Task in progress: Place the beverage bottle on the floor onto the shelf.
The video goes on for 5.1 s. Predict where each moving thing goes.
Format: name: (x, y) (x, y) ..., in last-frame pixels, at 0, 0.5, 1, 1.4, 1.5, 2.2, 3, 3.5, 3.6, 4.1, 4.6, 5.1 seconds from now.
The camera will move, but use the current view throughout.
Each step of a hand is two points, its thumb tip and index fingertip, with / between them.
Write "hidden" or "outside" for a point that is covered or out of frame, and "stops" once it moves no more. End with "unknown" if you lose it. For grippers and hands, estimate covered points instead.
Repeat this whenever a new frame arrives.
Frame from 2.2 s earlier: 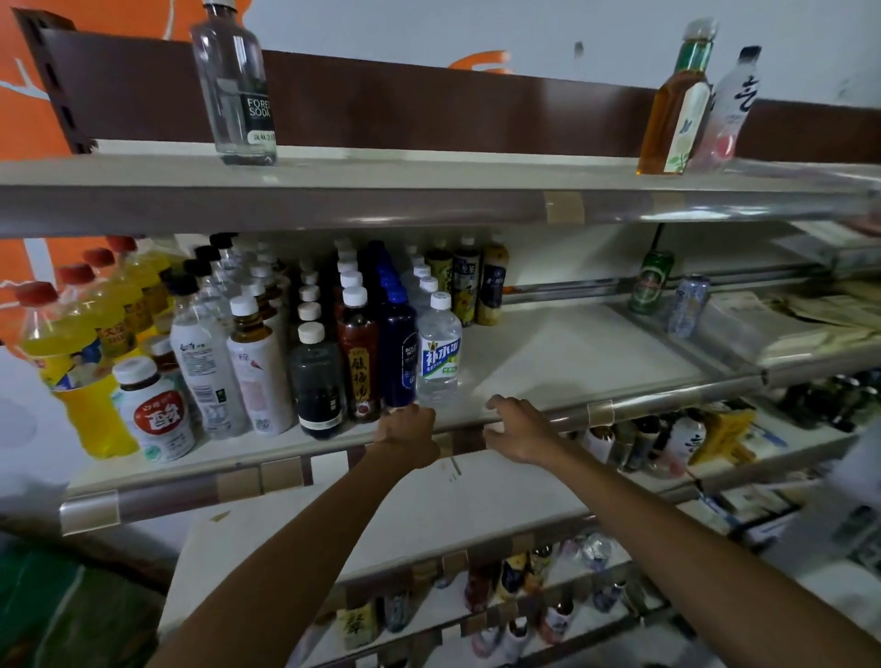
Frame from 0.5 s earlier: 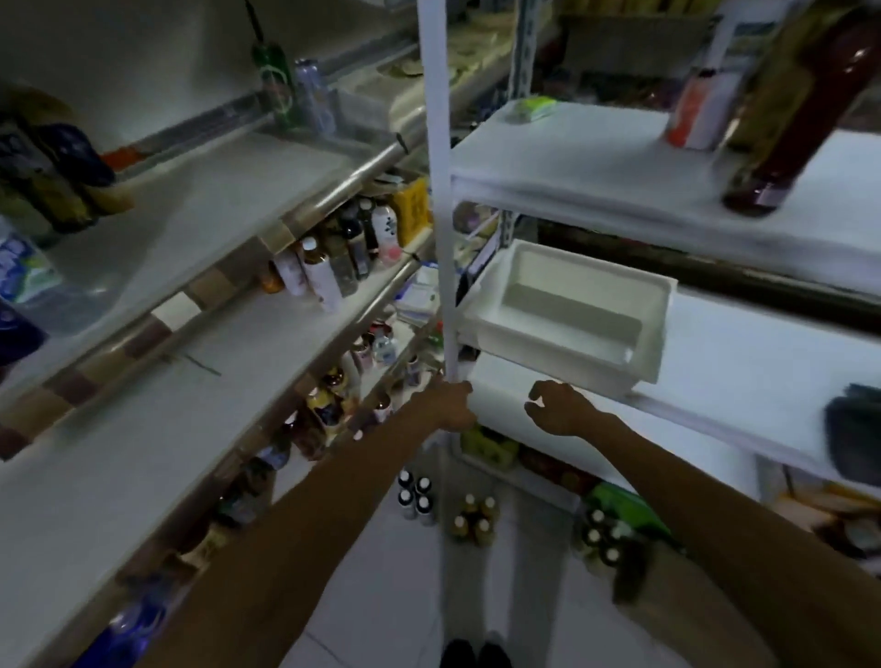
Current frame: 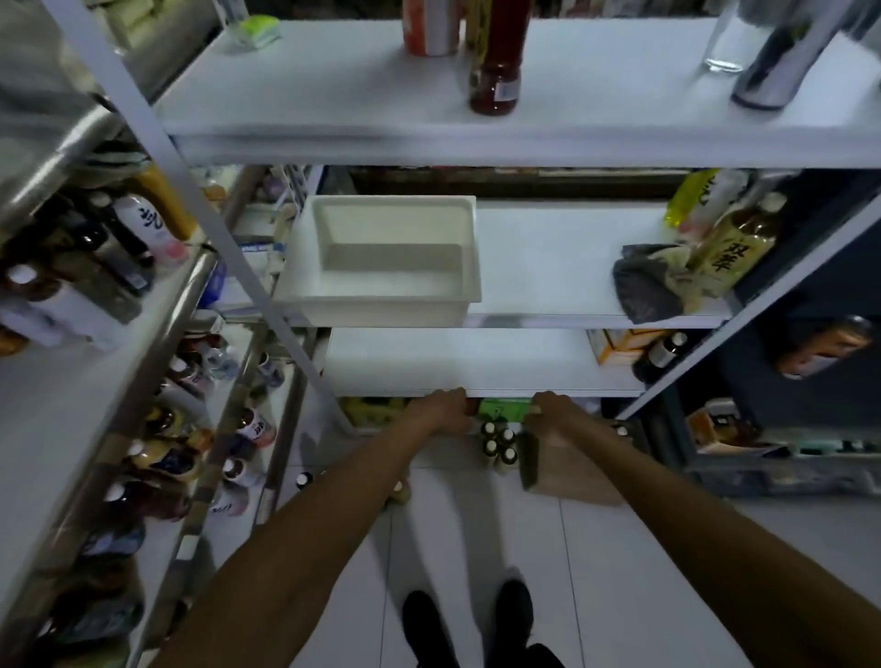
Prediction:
yellow-label tea bottle: (490, 449) (490, 449) (490, 449) (491, 450) (490, 449) (469, 437) (472, 442) (479, 446) (477, 448) (475, 479) (466, 519) (451, 456)
yellow-label tea bottle: (508, 457) (508, 457) (508, 457) (509, 456) (508, 455) (502, 458) (507, 449) (513, 454) (513, 455) (504, 477) (508, 507) (504, 445)
left hand: (470, 423)/(459, 403) (500, 453)/(494, 440) (483, 485)/(479, 477) (497, 461)/(483, 446) (499, 452)/(486, 443) (470, 431)/(461, 423) (475, 425)/(470, 418) (489, 441)/(482, 431) (489, 442)/(481, 430) (490, 482)/(474, 465) (483, 523)/(463, 504) (475, 454)/(446, 430)
right hand: (520, 414)/(532, 406) (548, 455)/(551, 455) (522, 481)/(526, 483) (498, 461)/(507, 455) (496, 459)/(505, 446) (500, 464)/(511, 446) (511, 437)/(508, 428) (506, 437)/(504, 439) (504, 439)/(503, 441) (493, 480)/(494, 473) (494, 513)/(499, 495) (480, 448)/(492, 424)

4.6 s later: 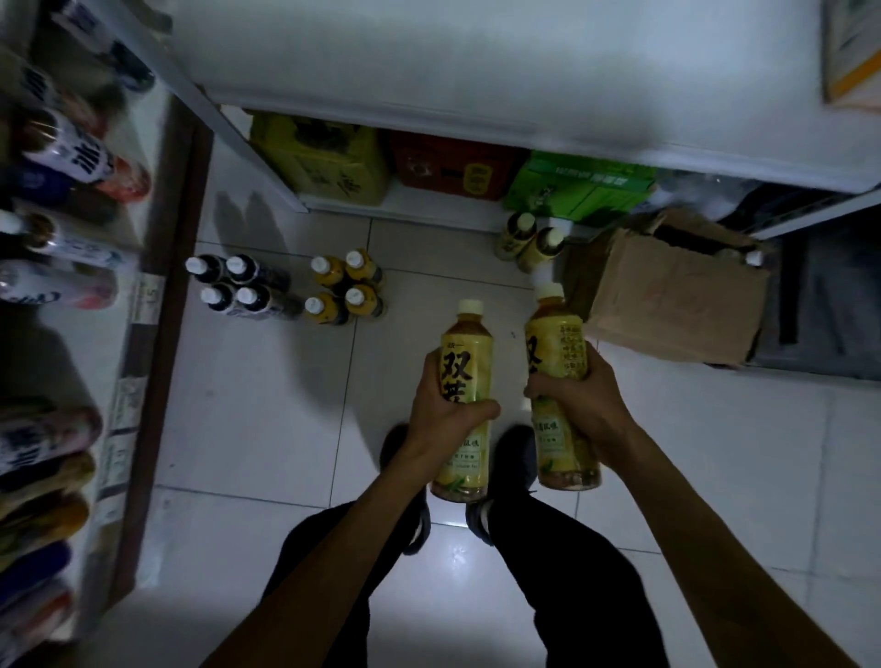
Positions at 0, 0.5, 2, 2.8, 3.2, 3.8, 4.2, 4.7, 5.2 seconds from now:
yellow-label tea bottle: (464, 405) (439, 304) hidden hidden hidden hidden hidden hidden hidden
yellow-label tea bottle: (560, 393) outside hidden hidden hidden hidden hidden hidden hidden
left hand: (497, 410)/(463, 362) (599, 298)/(445, 136) unknown
right hand: (525, 393)/(540, 359) (635, 262)/(719, 132) unknown

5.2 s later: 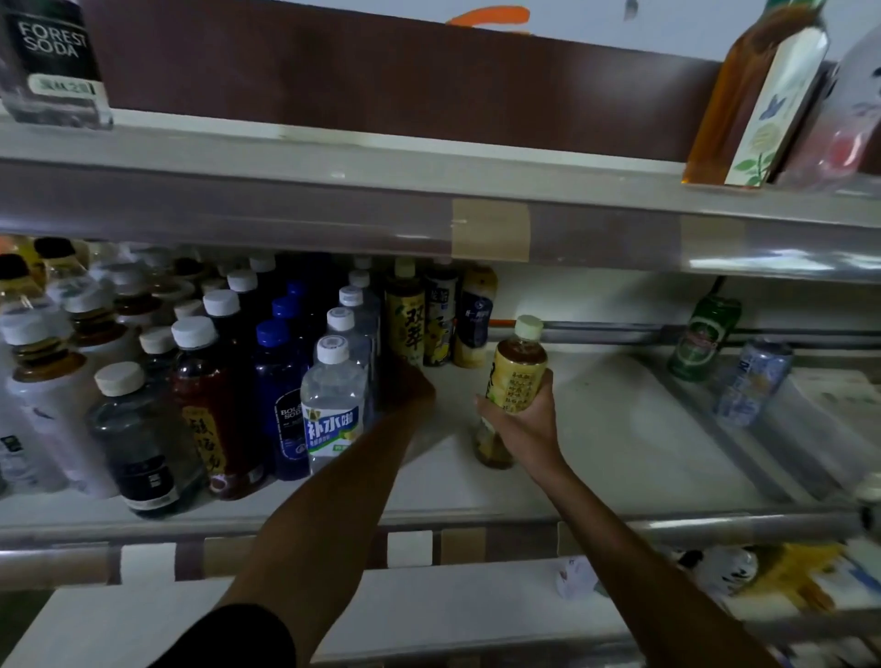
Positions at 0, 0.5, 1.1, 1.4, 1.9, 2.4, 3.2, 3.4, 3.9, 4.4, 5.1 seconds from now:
yellow-label tea bottle: (405, 321) (393, 301) (393, 301) (393, 301) (393, 301) (393, 301) (393, 301) (393, 301) (393, 301) (393, 301) hidden
yellow-label tea bottle: (509, 393) (509, 392) (412, 350) (404, 346) (404, 345) (403, 346) (403, 346) (403, 346) (403, 346) (403, 346) hidden
left hand: (416, 367)/(386, 360) (451, 434)/(434, 430) (449, 498)/(428, 482) (449, 501)/(426, 485) (450, 500)/(425, 482) (450, 504)/(428, 476) (449, 493)/(434, 474) (451, 501)/(439, 481) (485, 646)/(489, 581) outside unknown
right hand: (476, 400)/(513, 370) (483, 437)/(511, 401) (409, 364)/(421, 359) (373, 374)/(413, 353) (382, 389)/(421, 347) (423, 425)/(456, 378) (475, 500)/(491, 456) (478, 534)/(496, 493) outside outside unknown

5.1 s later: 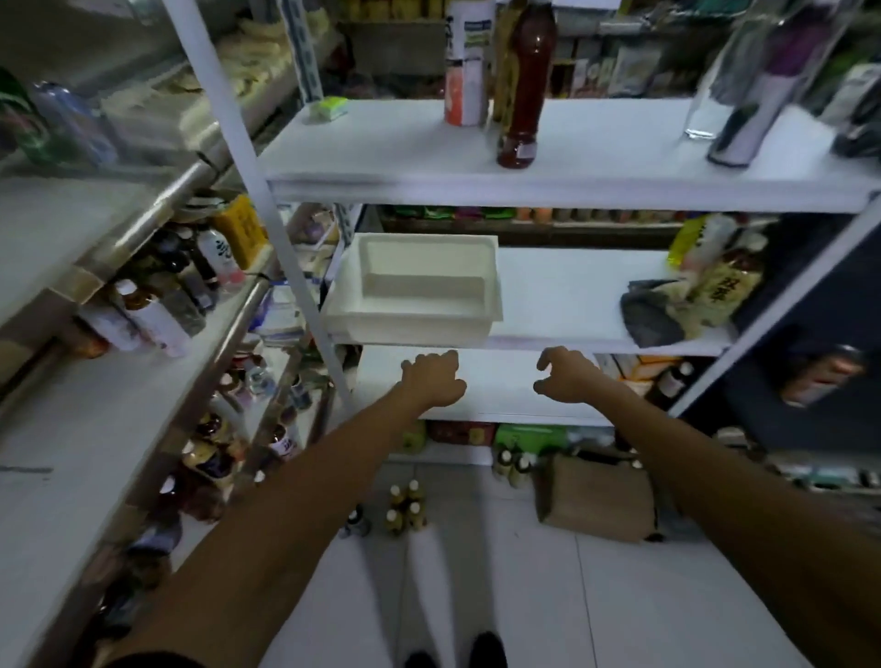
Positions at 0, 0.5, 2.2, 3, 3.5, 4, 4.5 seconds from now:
yellow-label tea bottle: (502, 464) (502, 464) (500, 464) (474, 461) (473, 461) (492, 464) (504, 477)
yellow-label tea bottle: (520, 471) (520, 471) (520, 471) (510, 464) (503, 461) (513, 463) (525, 464)
left hand: (456, 381)/(449, 366) (506, 434)/(495, 424) (506, 472)/(497, 451) (486, 452)/(479, 439) (489, 459)/(483, 448) (507, 465)/(496, 451) (517, 484)/(509, 469)
right hand: (536, 384)/(541, 365) (605, 441)/(615, 445) (523, 493)/(527, 489) (506, 477)/(513, 468) (506, 461)/(511, 454) (505, 464)/(511, 461) (510, 491)/(528, 487)

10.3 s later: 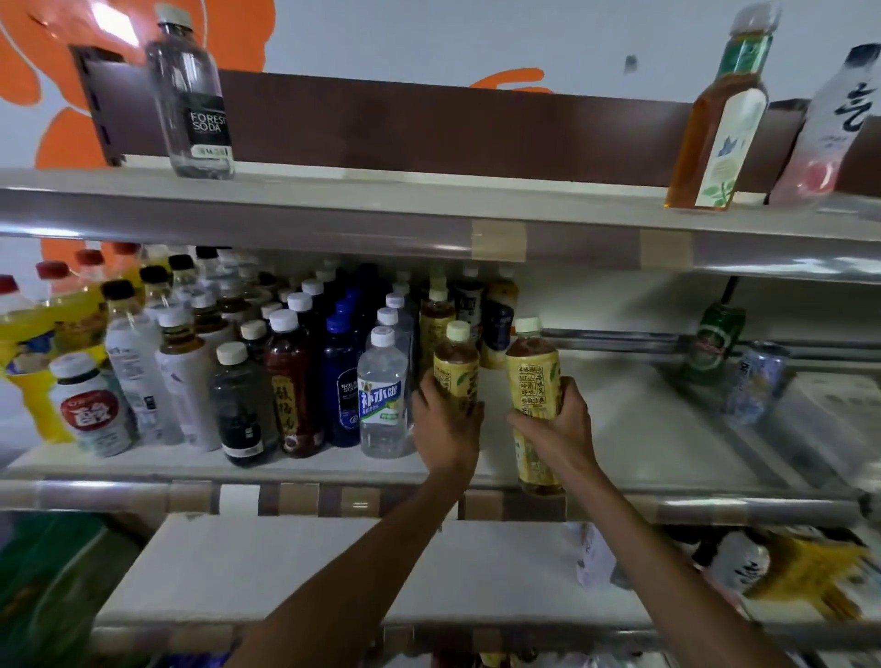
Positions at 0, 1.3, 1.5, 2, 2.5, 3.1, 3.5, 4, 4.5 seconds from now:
yellow-label tea bottle: (456, 386) (436, 365) (435, 371) (393, 363) stops
yellow-label tea bottle: (535, 408) (561, 391) (546, 397) (457, 395) (453, 396) (440, 390) stops
left hand: (483, 410)/(433, 374) (448, 415)/(443, 410) (442, 421)/(439, 411) (428, 454)/(416, 450) (410, 487)/(397, 469) (415, 482)/(396, 469) stops
right hand: (506, 413)/(535, 388) (530, 401)/(554, 376) (515, 408)/(538, 383) (429, 411)/(461, 386) (432, 453)/(461, 414) (418, 433)/(449, 409) (423, 433)/(446, 403) (421, 445)/(445, 418) (442, 446)/(460, 421)

